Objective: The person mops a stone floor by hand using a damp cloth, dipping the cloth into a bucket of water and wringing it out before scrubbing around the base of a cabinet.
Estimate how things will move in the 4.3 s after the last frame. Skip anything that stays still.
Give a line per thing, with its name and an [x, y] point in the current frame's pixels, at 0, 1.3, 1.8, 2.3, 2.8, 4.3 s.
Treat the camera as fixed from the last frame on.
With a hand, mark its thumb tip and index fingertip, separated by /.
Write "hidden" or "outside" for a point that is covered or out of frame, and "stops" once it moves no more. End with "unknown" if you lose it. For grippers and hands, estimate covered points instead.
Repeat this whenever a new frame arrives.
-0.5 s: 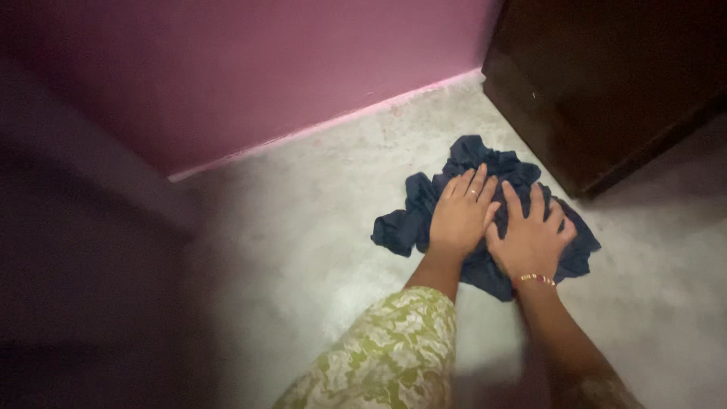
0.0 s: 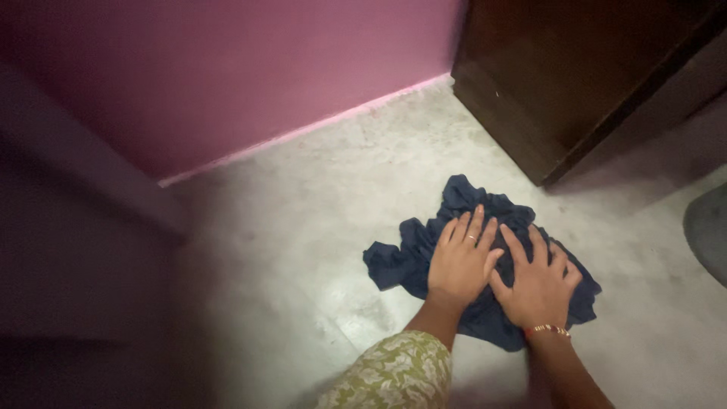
dark blue cloth: [491, 261] [539, 231] [553, 256] [581, 320] [637, 317] outside
left hand: [501, 252]/[494, 219] [547, 222]/[546, 194] [558, 252]/[562, 222] [600, 321]/[609, 288] [654, 308]/[654, 279] outside
right hand: [490, 270]/[507, 229] [542, 239]/[561, 202] [554, 263]/[578, 229] [593, 333]/[628, 301] [647, 321]/[684, 292] outside

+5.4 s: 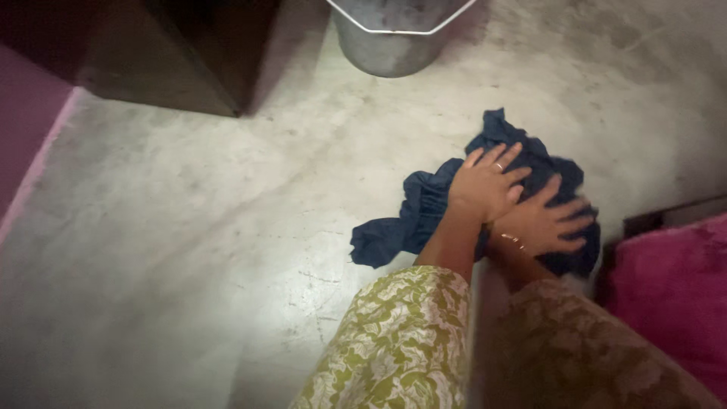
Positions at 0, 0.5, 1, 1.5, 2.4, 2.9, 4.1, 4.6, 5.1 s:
dark blue cloth: [500, 199] [358, 192] [184, 244] [109, 261] [88, 263] [60, 240] [15, 369] [9, 365] outside
left hand: [519, 190]/[528, 170] [341, 189]/[336, 163] [151, 250]/[125, 235] [43, 255]/[12, 243] [38, 263]/outside [10, 256]/outside outside outside outside
right hand: [504, 181]/[543, 163] [350, 186]/[366, 144] [167, 252]/[157, 213] [113, 267]/[71, 225] [104, 249]/[91, 230] [73, 230]/[48, 199] outside outside outside

